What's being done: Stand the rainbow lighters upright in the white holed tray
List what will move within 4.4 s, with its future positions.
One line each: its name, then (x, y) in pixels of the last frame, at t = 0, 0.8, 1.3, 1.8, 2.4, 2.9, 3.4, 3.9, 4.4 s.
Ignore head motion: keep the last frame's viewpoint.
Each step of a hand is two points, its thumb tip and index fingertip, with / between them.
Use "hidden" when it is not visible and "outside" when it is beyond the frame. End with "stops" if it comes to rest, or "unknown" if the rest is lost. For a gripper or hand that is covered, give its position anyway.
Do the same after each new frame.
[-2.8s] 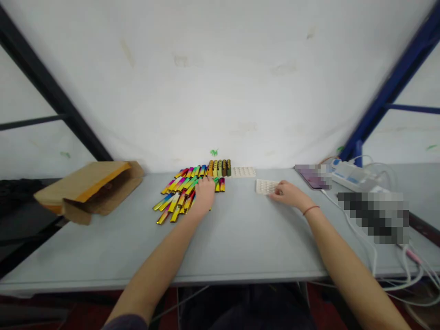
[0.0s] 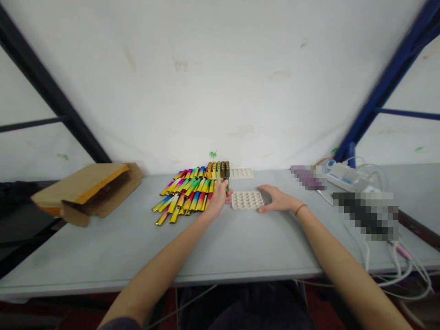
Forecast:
green rainbow lighter: (227, 189) (257, 187) stops
magenta rainbow lighter: (221, 186) (221, 186) (224, 182) (232, 177) (231, 187) (227, 189) (226, 188) (227, 187) (240, 187)
left hand: (228, 177)/(228, 187) (258, 187)/(258, 189) (223, 183)/(221, 184) (234, 180)/(234, 179) (228, 175)/(234, 187) (224, 180)/(228, 190) (224, 180)/(228, 190) (222, 176)/(228, 188) (245, 190)/(242, 187)

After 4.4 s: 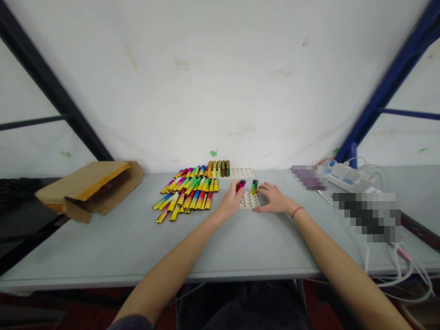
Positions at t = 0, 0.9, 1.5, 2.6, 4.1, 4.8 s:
magenta rainbow lighter: (240, 186) (251, 188) (252, 190) (264, 186) (263, 185) (256, 189)
bronze rainbow lighter: (216, 185) (216, 185) (216, 185) (231, 187) (230, 189) (245, 190)
left hand: (245, 189)/(242, 186) (254, 193)/(253, 190) (242, 189)/(240, 190) (230, 175)/(234, 187) (228, 180)/(229, 190) (253, 193)/(252, 189)
right hand: (254, 212)/(253, 193) (251, 215)/(249, 194) (252, 214)/(249, 196) (262, 205)/(261, 191) (261, 205)/(261, 191) (256, 212)/(254, 195)

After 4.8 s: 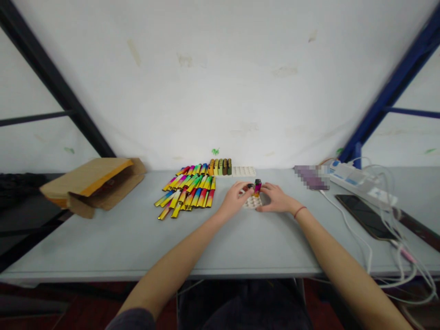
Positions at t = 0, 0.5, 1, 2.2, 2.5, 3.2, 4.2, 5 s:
bronze rainbow lighter: (246, 188) (253, 189) (257, 189) stops
bronze rainbow lighter: (213, 183) (213, 183) (214, 179) (225, 180) (231, 185) (226, 185) (234, 187) (253, 191)
left hand: (254, 191)/(253, 187) (259, 195)/(259, 188) (218, 182)/(220, 183) (235, 175)/(231, 178) (233, 172)/(232, 176) (223, 172)/(226, 186) (233, 177)/(236, 182) (255, 195)/(257, 189)

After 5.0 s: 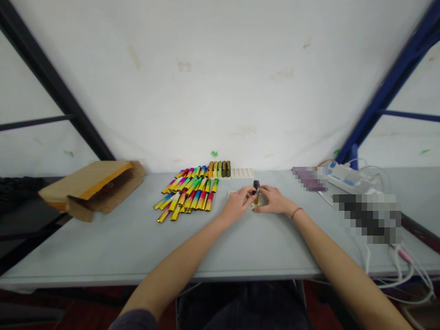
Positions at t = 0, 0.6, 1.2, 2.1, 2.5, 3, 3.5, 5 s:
green rainbow lighter: (215, 185) (218, 184) (220, 183) (227, 185) (225, 188) (226, 188) (239, 187) (257, 193)
left hand: (254, 197)/(256, 191) (221, 184)/(224, 175) (216, 188)/(219, 185) (222, 171)/(229, 187) (222, 180)/(226, 190) (224, 181)/(227, 190) (243, 187)/(243, 189) (213, 196)/(209, 195)
right hand: (253, 212)/(253, 194) (253, 212)/(253, 193) (253, 211)/(253, 194) (253, 203)/(252, 189) stops

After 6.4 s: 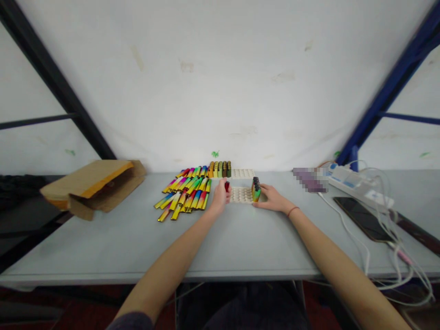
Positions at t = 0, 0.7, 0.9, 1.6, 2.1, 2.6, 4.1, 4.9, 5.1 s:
red rainbow lighter: (227, 188) (224, 188) (223, 187) (232, 181) (244, 187) stops
green rainbow lighter: (208, 185) (208, 185) (208, 185) (208, 185) (208, 185) (208, 185) hidden (216, 184) (218, 184)
left hand: (225, 177)/(227, 190) (221, 178)/(225, 188) (220, 178)/(225, 187) (233, 181)/(235, 179) (245, 187)/(247, 183) (244, 188)/(247, 181) unknown

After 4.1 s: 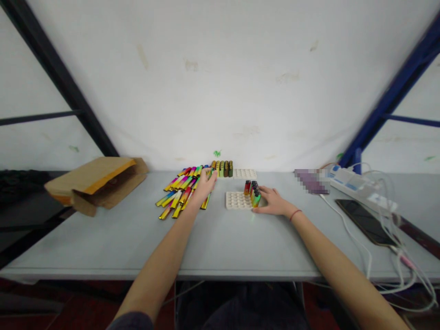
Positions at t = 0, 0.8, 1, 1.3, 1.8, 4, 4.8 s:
green rainbow lighter: hidden (218, 183) (219, 184) (219, 184) hidden (248, 190) (248, 190)
red rainbow lighter: hidden (184, 197) (184, 197) (184, 197) (184, 197) (184, 196) (203, 175)

